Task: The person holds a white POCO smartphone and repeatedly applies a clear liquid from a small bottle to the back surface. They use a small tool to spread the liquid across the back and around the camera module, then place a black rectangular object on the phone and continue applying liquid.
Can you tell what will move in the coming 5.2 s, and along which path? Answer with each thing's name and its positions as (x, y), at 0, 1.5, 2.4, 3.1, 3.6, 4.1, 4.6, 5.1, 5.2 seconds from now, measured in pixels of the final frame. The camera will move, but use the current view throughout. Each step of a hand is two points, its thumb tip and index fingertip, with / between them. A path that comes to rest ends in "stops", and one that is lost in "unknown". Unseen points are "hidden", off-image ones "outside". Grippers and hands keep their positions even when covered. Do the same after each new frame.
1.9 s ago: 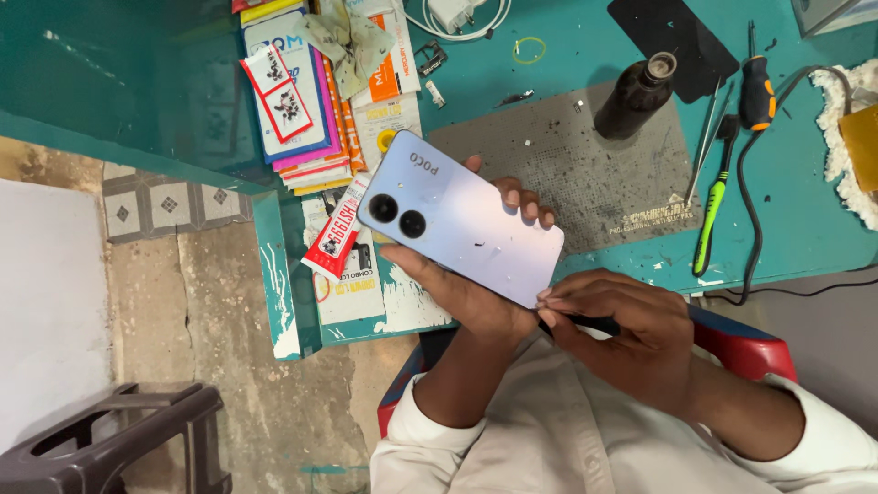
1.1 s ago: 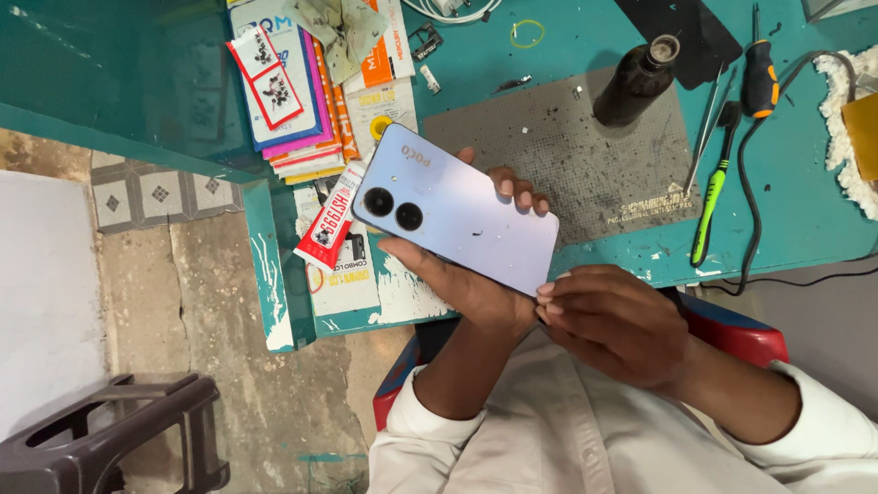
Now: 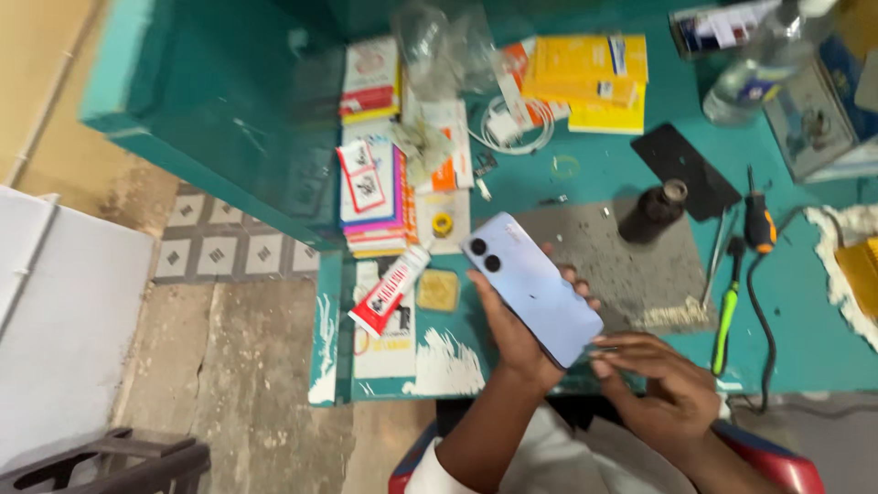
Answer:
thin metal blade tool: (598, 351) hidden (631, 311) (637, 309) hidden hidden hidden (691, 297) (690, 295)
left hand: (466, 278)/(548, 250) (500, 273)/(551, 249) (495, 269)/(549, 251) (500, 267)/(552, 250) (500, 270)/(552, 251) (497, 267)/(550, 249) (496, 265)/(548, 247) (480, 265)/(553, 238) (472, 268)/(557, 236)
right hand: (600, 363)/(612, 352) (603, 290)/(610, 290) (627, 303)/(638, 305) (633, 302)/(646, 299) (751, 283)/(762, 290) (729, 285)/(741, 290) (696, 290)/(709, 291) (693, 306)/(702, 306) (695, 304)/(702, 302)

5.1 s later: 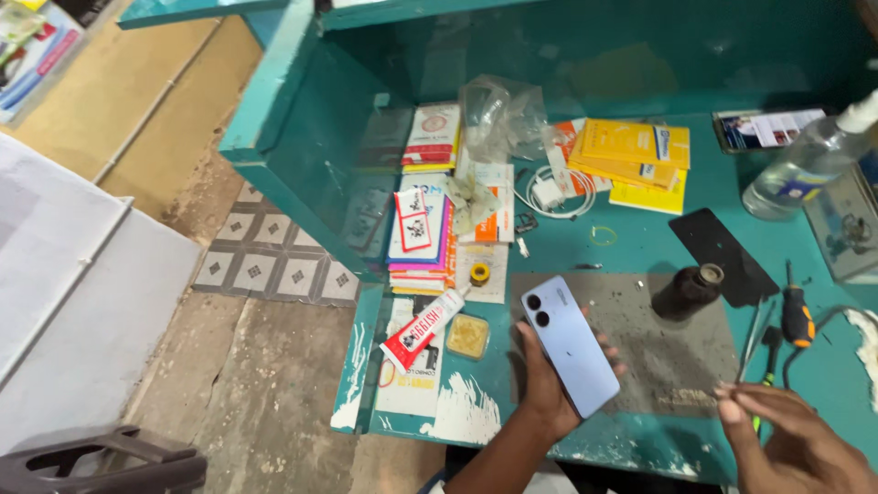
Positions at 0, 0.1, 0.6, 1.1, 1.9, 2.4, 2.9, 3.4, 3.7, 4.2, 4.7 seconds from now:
pale blue POCO smartphone: (571, 346) (571, 346) (571, 379) (557, 381) (572, 378) (570, 381) (548, 384) (546, 378) (557, 377) (545, 356) (547, 357)
thin metal blade tool: (727, 390) (726, 387) (665, 401) (655, 415) (632, 392) (634, 392) (652, 406) (651, 407) (663, 414) (612, 469) (600, 478)
left hand: (512, 324)/(587, 308) (505, 326)/(592, 307) (478, 354)/(608, 336) (464, 367)/(597, 339) (503, 389)/(595, 332) (501, 394)/(594, 336) (468, 386)/(575, 339) (463, 361)/(556, 324) (467, 347)/(591, 336) (457, 339)/(571, 311) (463, 337)/(572, 310)
right hand: (729, 399)/(739, 401) (731, 398)/(739, 397) (669, 417)/(686, 403) (650, 437)/(667, 420) (629, 410)/(646, 400) (638, 408)/(652, 402) (637, 410)/(644, 404) (632, 415)/(636, 406) (648, 421)/(653, 413) (622, 486)/(639, 466) outside/(616, 478)

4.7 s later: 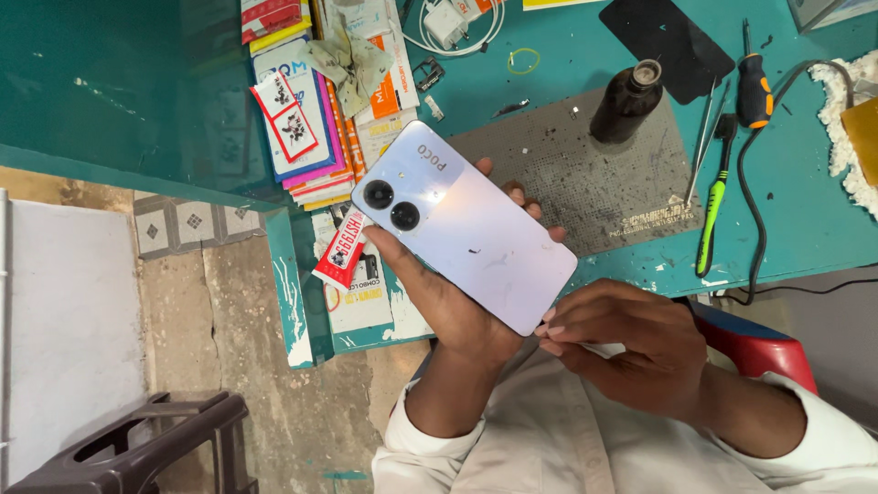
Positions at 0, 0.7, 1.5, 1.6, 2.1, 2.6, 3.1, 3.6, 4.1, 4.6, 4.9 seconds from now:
pale blue POCO smartphone: (464, 228) (478, 225) (467, 225) (460, 226) (478, 221) (475, 217) (525, 256) (534, 260) (550, 244) (544, 251) (487, 242)
thin metal blade tool: (543, 331) (541, 334) (541, 327) (542, 327) (564, 301) (545, 309) (629, 197) (599, 171) (598, 147) (618, 156) (619, 204)
left hand: (363, 238)/(479, 164) (380, 231)/(501, 168) (379, 241)/(478, 169) (373, 248)/(470, 171) (397, 238)/(486, 165) (393, 230)/(486, 158) (424, 236)/(561, 190) (444, 251)/(559, 203) (467, 227)/(580, 195) (467, 225)/(572, 194) (390, 235)/(500, 176)
right hand: (549, 346)/(557, 328) (550, 344)/(550, 325) (550, 342)/(549, 331) (548, 339)/(550, 330) (555, 316)/(556, 299) (555, 333)/(554, 315) (624, 207)/(639, 193) (594, 181)/(606, 167) (597, 155)/(610, 151) (606, 161)/(618, 158) (619, 212)/(632, 207)

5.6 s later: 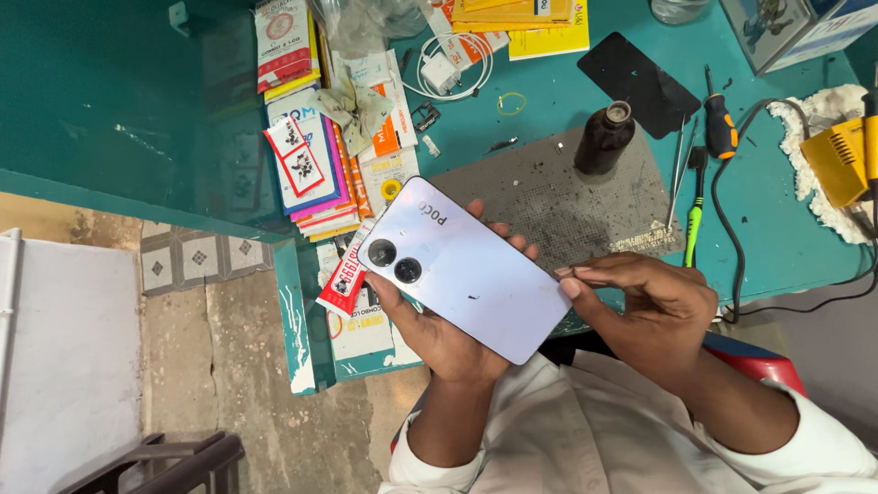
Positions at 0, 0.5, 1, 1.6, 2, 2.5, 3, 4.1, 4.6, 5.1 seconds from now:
pale blue POCO smartphone: (465, 269) (466, 270) (483, 258) (481, 260) (482, 258) (470, 266) (456, 275) (458, 269) (459, 269) (450, 266)
thin metal blade tool: (573, 274) (552, 268) (567, 244) (548, 258) (570, 239) (567, 257) (549, 281) (572, 263) (569, 261) (588, 255)
left hand: (366, 276)/(475, 206) (382, 292)/(462, 207) (410, 273)/(483, 198) (409, 268)/(485, 200) (402, 259)/(483, 197) (379, 270)/(475, 206) (367, 287)/(468, 218) (365, 271)/(472, 209) (365, 266)/(471, 208) (356, 265)/(454, 205)
right hand: (573, 284)/(583, 272) (553, 289)/(565, 275) (560, 258)/(566, 246) (552, 275)/(559, 262) (567, 250)/(570, 240) (563, 267)/(570, 257) (551, 292)/(559, 283) (559, 280)/(558, 271) (558, 273)/(562, 274) (577, 266)/(574, 259)

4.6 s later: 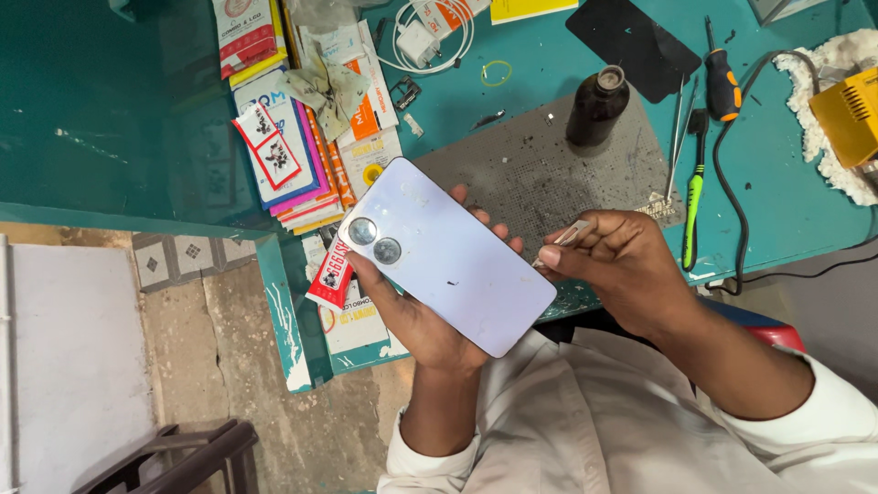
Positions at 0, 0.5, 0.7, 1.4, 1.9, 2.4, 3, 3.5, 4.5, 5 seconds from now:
pale blue POCO smartphone: (447, 257) (438, 253) (434, 248) (438, 246) (459, 234) (459, 230) (432, 241) (446, 244) (345, 198) (489, 250)
thin metal blade tool: (564, 239) (583, 232) (548, 288) (518, 334) (521, 317) (536, 312) (513, 320) (574, 278) (524, 260) (807, 231)
left hand: (348, 261)/(456, 191) (339, 259)/(437, 188) (335, 260)/(427, 185) (344, 258)/(431, 181) (366, 232)/(455, 168) (375, 231)/(456, 167) (344, 260)/(417, 183) (349, 251)/(438, 178) (378, 246)/(307, 176) (389, 238)/(506, 183)
right hand: (553, 252)/(557, 253) (572, 244)/(568, 237) (556, 299)/(559, 282) (523, 348)/(525, 332) (528, 328)/(523, 311) (530, 326)/(525, 307) (525, 341)/(522, 328) (576, 291)/(583, 279) (538, 279)/(532, 268) (784, 250)/(769, 242)

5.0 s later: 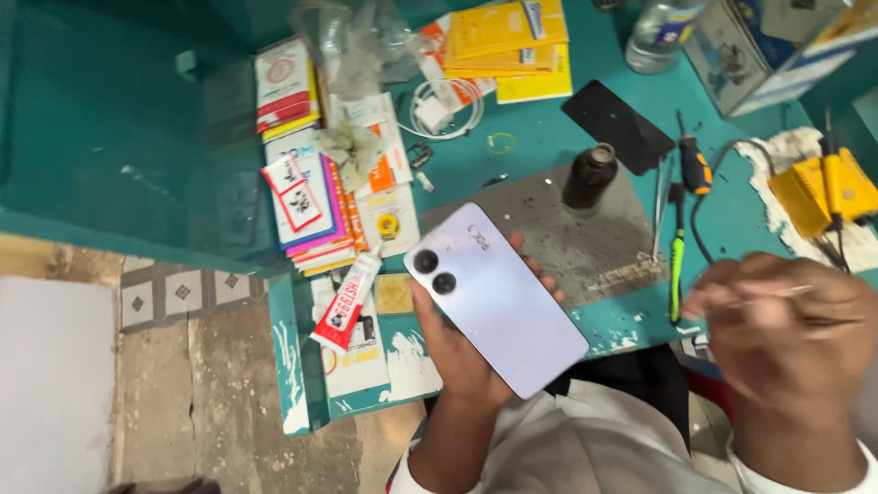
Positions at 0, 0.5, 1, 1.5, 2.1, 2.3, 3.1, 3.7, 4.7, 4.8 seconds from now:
pale blue POCO smartphone: (495, 299) (546, 334) (500, 315) (487, 319) (481, 322) (482, 320) (480, 324) (484, 325) (476, 325) (475, 326)
thin metal blade tool: (775, 292) (613, 283) (615, 307) (590, 318) (572, 316) (564, 310) (561, 306) (565, 314) (570, 316) (577, 315)
left hand: (403, 283)/(512, 239) (466, 305)/(555, 273) (387, 315)/(494, 253) (370, 332)/(477, 253) (373, 365)/(469, 262) (380, 369)/(470, 262) (379, 369)/(470, 270) (377, 354)/(479, 269) (357, 341)/(479, 264) (356, 342)/(477, 264)
right hand: (757, 308)/(744, 301) (606, 289)/(608, 272) (612, 314)/(618, 299) (589, 327)/(604, 314) (569, 339)/(579, 324) (561, 329)/(569, 319) (560, 318)/(573, 314) (567, 327)/(573, 319) (574, 330)/(578, 323) (574, 329)/(575, 322)

